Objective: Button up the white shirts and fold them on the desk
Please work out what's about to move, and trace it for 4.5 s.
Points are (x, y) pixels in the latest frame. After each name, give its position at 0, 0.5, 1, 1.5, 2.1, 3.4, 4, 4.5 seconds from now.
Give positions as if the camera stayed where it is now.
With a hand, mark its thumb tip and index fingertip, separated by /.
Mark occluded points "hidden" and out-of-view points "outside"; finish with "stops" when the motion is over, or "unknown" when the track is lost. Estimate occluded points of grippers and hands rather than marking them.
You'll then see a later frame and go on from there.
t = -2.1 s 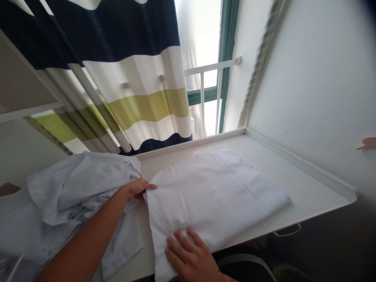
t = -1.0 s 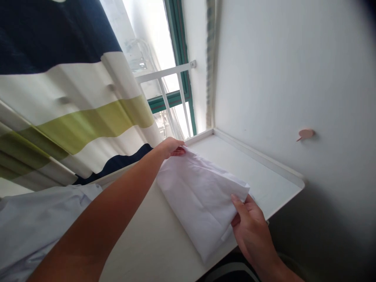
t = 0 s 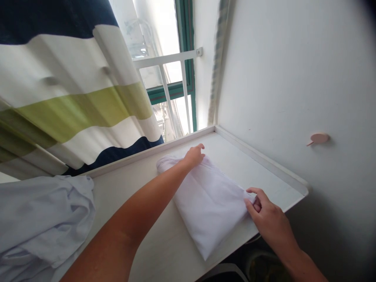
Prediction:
white shirt: (209, 202) (202, 202) (202, 196) (200, 196) (191, 202) (157, 235) (144, 245) (145, 242)
left hand: (205, 155)/(206, 149) (200, 180)/(205, 170) (195, 168)/(198, 160) (186, 175)/(190, 166) (182, 239)/(192, 214) (124, 200)/(129, 188) outside/(136, 255) outside/(144, 271)
right hand: (247, 200)/(248, 193) (212, 207)/(213, 185) (214, 207)/(215, 185) (212, 199)/(214, 177) (199, 207)/(205, 184) (152, 200)/(147, 184) (157, 229)/(139, 217) (170, 240)/(153, 223)

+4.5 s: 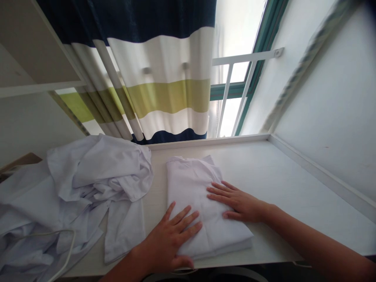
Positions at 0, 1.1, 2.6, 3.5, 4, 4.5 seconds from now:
white shirt: (203, 208) (199, 226) (197, 212) (197, 185) (194, 184) (193, 182)
left hand: (194, 273)/(204, 227) (161, 253)/(180, 230) (169, 225)/(180, 213) (172, 192)/(171, 196) (172, 182)/(164, 174) (186, 183)/(190, 171)
right hand: (223, 216)/(208, 197) (255, 273)/(217, 247) (230, 238)/(210, 213) (220, 171)/(212, 175) (207, 166)/(212, 175) (198, 179)/(197, 163)

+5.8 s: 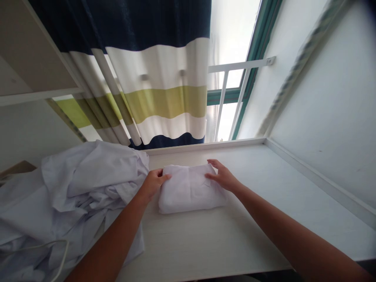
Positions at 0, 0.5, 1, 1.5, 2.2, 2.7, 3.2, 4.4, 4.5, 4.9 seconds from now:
white shirt: (190, 189) (182, 190) (184, 191) (192, 180) (275, 158) (269, 162) (268, 163) (273, 165) stops
white shirt: (103, 177) (103, 177) (103, 177) (103, 177) (103, 177) (103, 177) (103, 177) (174, 219) (192, 214) (201, 221)
left hand: (172, 174)/(171, 174) (165, 176)/(162, 161) (178, 189)/(175, 176) (179, 170)/(180, 161) (179, 193)/(182, 183) (170, 205)/(174, 192) (128, 226)/(135, 211) unknown
right hand: (206, 174)/(207, 161) (190, 195)/(190, 175) (191, 200)/(191, 179) (192, 202)/(185, 183) (249, 156)/(256, 150) (250, 144)/(257, 140) (247, 144)/(256, 139) (194, 188)/(193, 184) (211, 182)/(210, 181) (214, 185)/(211, 182)

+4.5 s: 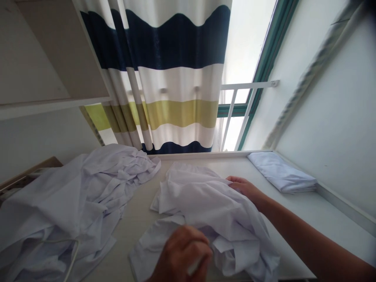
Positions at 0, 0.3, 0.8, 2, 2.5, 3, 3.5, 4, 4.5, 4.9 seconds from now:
white shirt: (209, 215) (219, 222) (206, 218) (198, 208) (200, 214) (201, 218) (202, 215) (205, 211) (204, 221) (201, 225)
right hand: (226, 187)/(225, 186) (231, 188)/(227, 186) (229, 189)/(225, 187) (263, 161)/(253, 166) (232, 166)/(234, 164) (230, 195)/(227, 197) (255, 164)/(249, 169) unknown

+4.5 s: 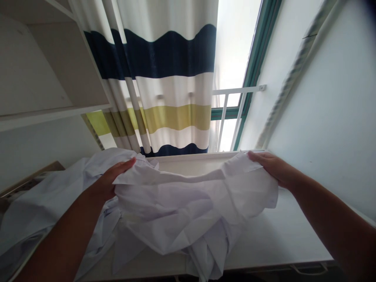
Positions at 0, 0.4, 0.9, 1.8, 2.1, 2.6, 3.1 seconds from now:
white shirt: (194, 211) (194, 219) (196, 212) (181, 227) (169, 249) (148, 250) (150, 218)
left hand: (136, 160)/(137, 170) (155, 182)/(157, 183) (157, 166)/(154, 161) (144, 199)/(149, 193) (119, 261)/(109, 243) (89, 179)/(67, 182) (83, 147)/(61, 145)
right hand: (246, 153)/(243, 164) (234, 179)/(235, 186) (230, 166)/(231, 169) (186, 201)/(168, 179) (173, 231)/(159, 213) (166, 234)/(150, 218) (199, 134)/(201, 144)

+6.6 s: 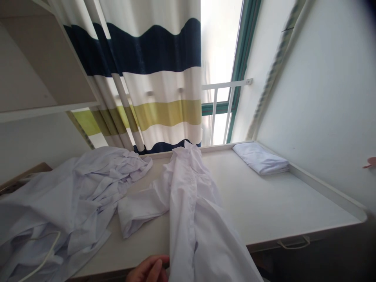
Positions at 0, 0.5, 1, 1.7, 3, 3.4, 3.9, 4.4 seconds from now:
white shirt: hidden hidden (188, 196) hidden (192, 180) (192, 182) (191, 182) (183, 191)

